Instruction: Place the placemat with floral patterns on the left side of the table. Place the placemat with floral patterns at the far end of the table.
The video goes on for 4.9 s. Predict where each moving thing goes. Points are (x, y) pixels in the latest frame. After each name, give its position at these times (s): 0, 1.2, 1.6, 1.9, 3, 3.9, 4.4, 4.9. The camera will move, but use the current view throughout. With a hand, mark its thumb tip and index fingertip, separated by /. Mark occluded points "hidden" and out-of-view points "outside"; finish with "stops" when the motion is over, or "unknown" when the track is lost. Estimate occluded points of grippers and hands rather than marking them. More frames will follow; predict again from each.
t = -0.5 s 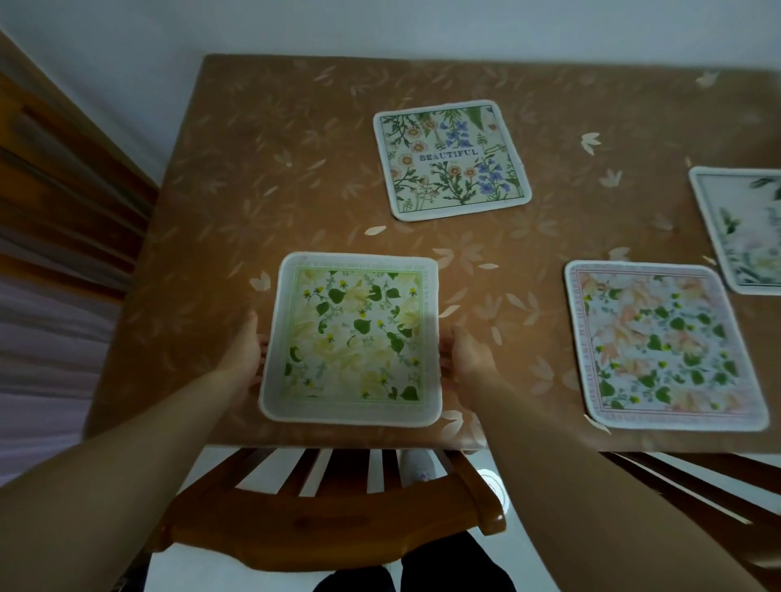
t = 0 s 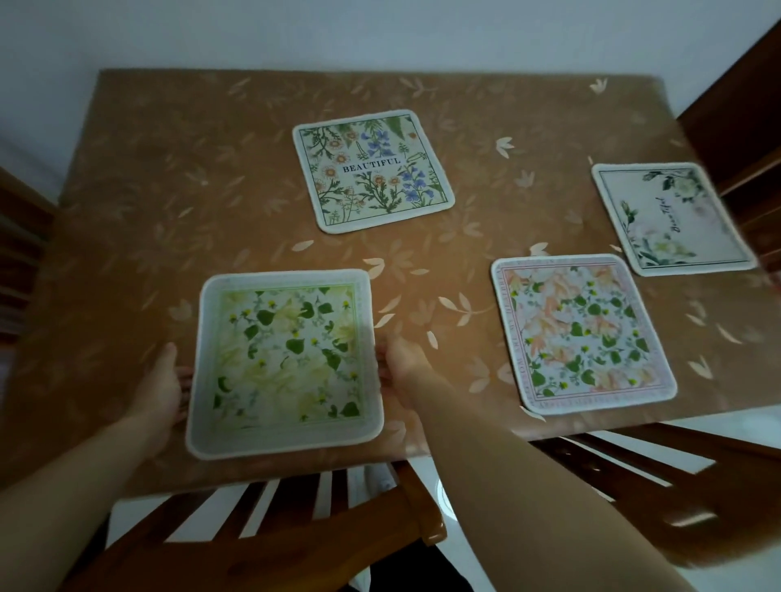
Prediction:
left hand: (173, 343)/(205, 370) (178, 352)/(210, 374) (167, 348)/(206, 373) (172, 345)/(206, 370) (33, 326)/(96, 348) outside (75, 172)/(103, 213) (158, 114)/(172, 158)
right hand: (382, 333)/(361, 352) (379, 342)/(369, 357) (373, 348)/(371, 359) (373, 346)/(370, 359) (216, 319)/(206, 334) (27, 271)/(52, 279) (174, 253)/(182, 256) (189, 210)/(191, 213)

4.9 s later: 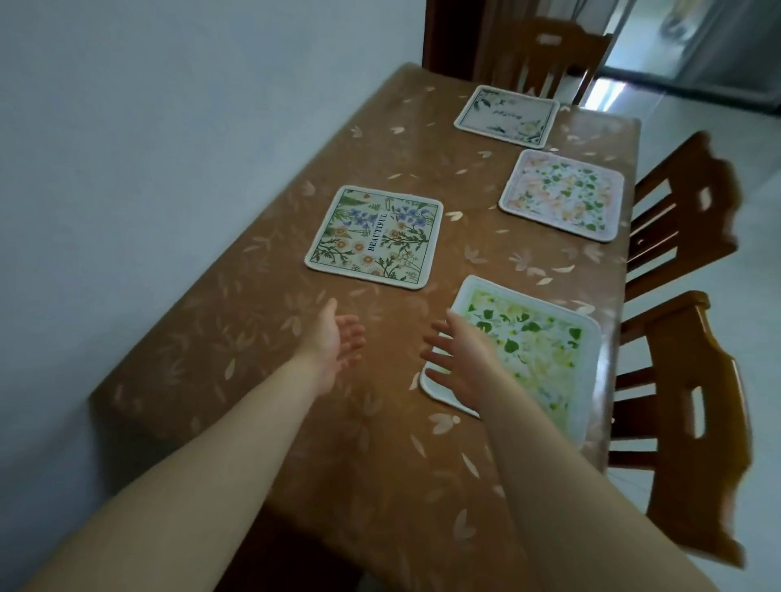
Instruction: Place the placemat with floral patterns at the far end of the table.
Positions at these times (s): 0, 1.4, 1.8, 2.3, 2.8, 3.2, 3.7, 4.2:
BEAUTIFUL placemat with blue and orange flowers: (376, 234) (375, 235) (366, 262) (343, 323) (344, 325) (304, 363) (307, 381) (309, 388)
left hand: (334, 301)/(361, 322) (389, 272)/(392, 277) (350, 308)/(348, 307) (266, 364)/(245, 362) (257, 315)/(280, 327) (214, 331)/(241, 356) (204, 347)/(221, 370) (230, 328)/(251, 359)
right hand: (446, 315)/(426, 329) (414, 276)/(412, 280) (425, 282)/(418, 295) (403, 316)/(399, 326) (406, 294)/(397, 313) (373, 359)/(360, 374) (373, 397)/(366, 408) (376, 398)/(360, 407)

